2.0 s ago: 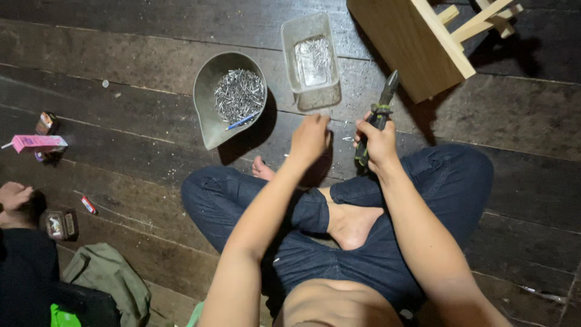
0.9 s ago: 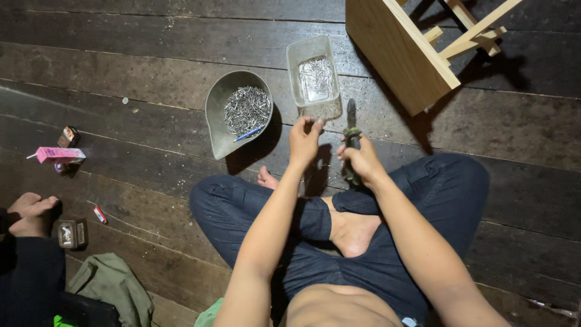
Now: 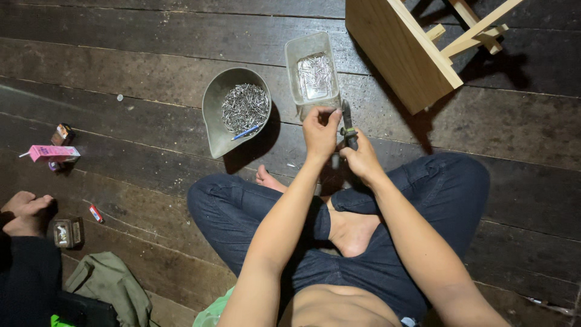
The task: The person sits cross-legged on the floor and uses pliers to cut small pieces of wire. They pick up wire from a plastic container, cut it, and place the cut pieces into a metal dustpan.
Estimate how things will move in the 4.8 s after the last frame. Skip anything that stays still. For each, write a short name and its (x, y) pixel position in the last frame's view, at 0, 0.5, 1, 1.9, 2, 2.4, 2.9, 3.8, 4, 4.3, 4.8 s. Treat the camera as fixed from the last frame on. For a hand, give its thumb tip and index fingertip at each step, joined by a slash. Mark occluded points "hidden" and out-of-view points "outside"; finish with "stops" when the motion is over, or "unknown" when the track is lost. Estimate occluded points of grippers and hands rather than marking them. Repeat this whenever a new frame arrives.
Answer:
black and green pliers: (349, 133) (355, 128) (356, 125) (370, 124) (374, 124) (375, 123) (375, 123) (341, 140) (333, 146) (339, 142) (344, 137)
left hand: (338, 110)/(333, 109) (344, 104)/(341, 103) (347, 101)/(343, 99) (320, 96)/(317, 74) (320, 117)/(320, 102) (331, 127)/(335, 123) (330, 122)/(328, 120) (316, 122)/(313, 118) (320, 120)/(315, 118) (318, 119)/(313, 118) (332, 114)/(326, 112)
right hand: (342, 152)/(341, 137) (350, 144)/(348, 141) (346, 136)/(347, 135) (349, 132)/(353, 134) (352, 131)/(356, 132) (353, 133)/(357, 131) (352, 132)/(358, 131) (334, 163)/(332, 154) (328, 167)/(325, 160) (333, 164)/(332, 154) (334, 153)/(337, 141)

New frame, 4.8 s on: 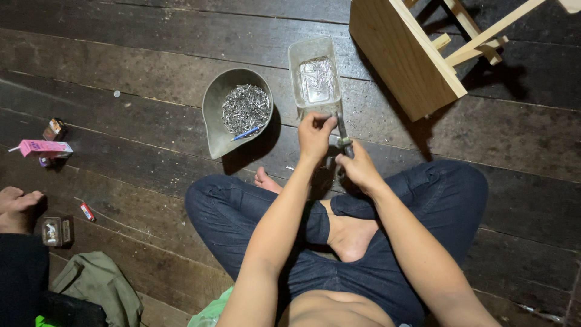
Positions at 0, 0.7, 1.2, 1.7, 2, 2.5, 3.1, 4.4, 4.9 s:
black and green pliers: (345, 142) (351, 133) (381, 127) (378, 128) (350, 138) (342, 143) (353, 137) (373, 130) (371, 132)
left hand: (334, 118)/(328, 116) (347, 106)/(342, 103) (328, 117)/(332, 105) (334, 154)/(335, 152) (318, 122)/(326, 117) (325, 119)/(325, 101) (345, 113)/(345, 104) (319, 112)/(316, 105) (314, 164)/(311, 159)
right hand: (335, 157)/(338, 145) (340, 148)/(340, 144) (358, 135)/(366, 132) (357, 138)/(363, 134) (341, 158)/(342, 145) (341, 164)/(338, 141) (347, 153)/(346, 150) (353, 139)/(358, 138) (351, 142)/(357, 140)

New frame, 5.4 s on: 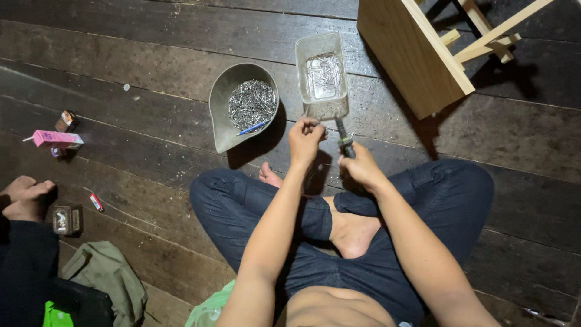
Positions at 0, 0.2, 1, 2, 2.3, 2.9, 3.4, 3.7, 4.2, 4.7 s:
black and green pliers: (345, 143) (343, 144) (355, 137) (372, 129) (374, 129) (358, 134) (345, 139) (347, 138) (351, 138) (352, 140)
left hand: (321, 127)/(318, 123) (327, 117)/(322, 112) (343, 113)/(340, 110) (326, 108)/(313, 94) (313, 175)/(310, 172) (318, 133)/(318, 127) (337, 116)/(333, 111) (335, 116)/(334, 112) (339, 114)/(338, 110) (347, 106)/(348, 103)
right hand: (338, 162)/(337, 154) (338, 164)/(337, 156) (344, 150)/(346, 148) (350, 142)/(356, 138) (351, 141)/(358, 137) (345, 155)/(348, 142) (339, 162)/(338, 144) (340, 160)/(340, 142) (341, 153)/(342, 149) (340, 160)/(345, 155)

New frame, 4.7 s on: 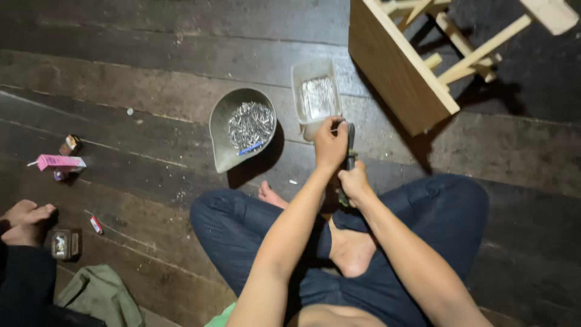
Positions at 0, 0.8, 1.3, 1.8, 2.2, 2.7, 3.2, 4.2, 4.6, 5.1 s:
black and green pliers: (350, 153) (380, 145) (377, 145) (346, 154) (348, 152) (353, 151) (355, 150) (377, 144) (371, 145) (367, 146)
left hand: (343, 122)/(344, 119) (332, 188)/(332, 192) (325, 183)/(325, 184) (329, 132)/(324, 129) (338, 132)/(332, 130) (345, 127)/(340, 124) (347, 125)/(342, 123) (321, 195)/(318, 192) (321, 185)/(321, 182) (325, 183)/(326, 181)
right hand: (339, 174)/(344, 169) (359, 151)/(365, 151) (357, 153)/(364, 150) (341, 178)/(339, 157) (343, 173)/(340, 159) (341, 166)/(344, 165) (344, 159)/(344, 160) (355, 153)/(359, 152) (350, 156)/(355, 154) (346, 158)/(352, 155)

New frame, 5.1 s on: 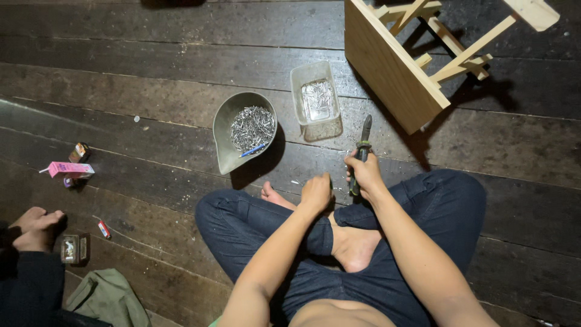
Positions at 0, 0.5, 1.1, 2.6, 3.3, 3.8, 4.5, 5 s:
black and green pliers: (363, 146) (347, 154) (342, 154) (360, 146) (338, 158) (339, 157) (344, 154) (347, 153)
left hand: (324, 184)/(326, 182) (321, 150)/(323, 147) (334, 135)/(333, 134) (319, 196)/(319, 196) (319, 136)/(315, 129) (329, 135)/(329, 132) (335, 135)/(334, 132) (341, 132)/(340, 128)
right hand: (343, 158)/(349, 156) (337, 171)/(337, 162) (337, 173)/(335, 161) (341, 158)/(346, 156) (325, 172)/(328, 167) (330, 168)/(331, 157) (337, 163)/(338, 166) (337, 167)/(341, 165)

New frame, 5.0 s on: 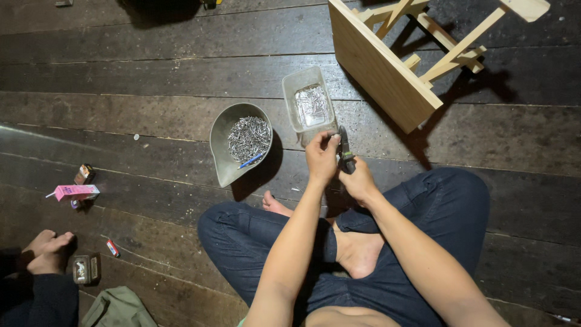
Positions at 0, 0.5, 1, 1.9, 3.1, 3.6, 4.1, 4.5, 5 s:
black and green pliers: (346, 155) (358, 148) (361, 149) (334, 166) (334, 166) (335, 164) (339, 161) (346, 156) (371, 147)
short silver wire piece: (296, 189) hidden hidden (308, 146) (317, 147) (318, 143) (323, 142) hidden hidden
left hand: (337, 136)/(335, 131) (316, 126)/(300, 99) (300, 184)/(299, 182) (308, 146)/(305, 142) (320, 147)/(310, 147) (316, 146)/(316, 138) (324, 145)/(316, 130) (329, 126)/(328, 120) (322, 138)/(314, 127)
right hand: (336, 171)/(341, 168) (341, 162)/(343, 165) (343, 162)/(348, 157) (332, 188)/(328, 173) (331, 185)/(329, 173) (333, 184)/(329, 171) (332, 174)/(334, 171) (331, 170)/(337, 172) (350, 157)/(355, 155)

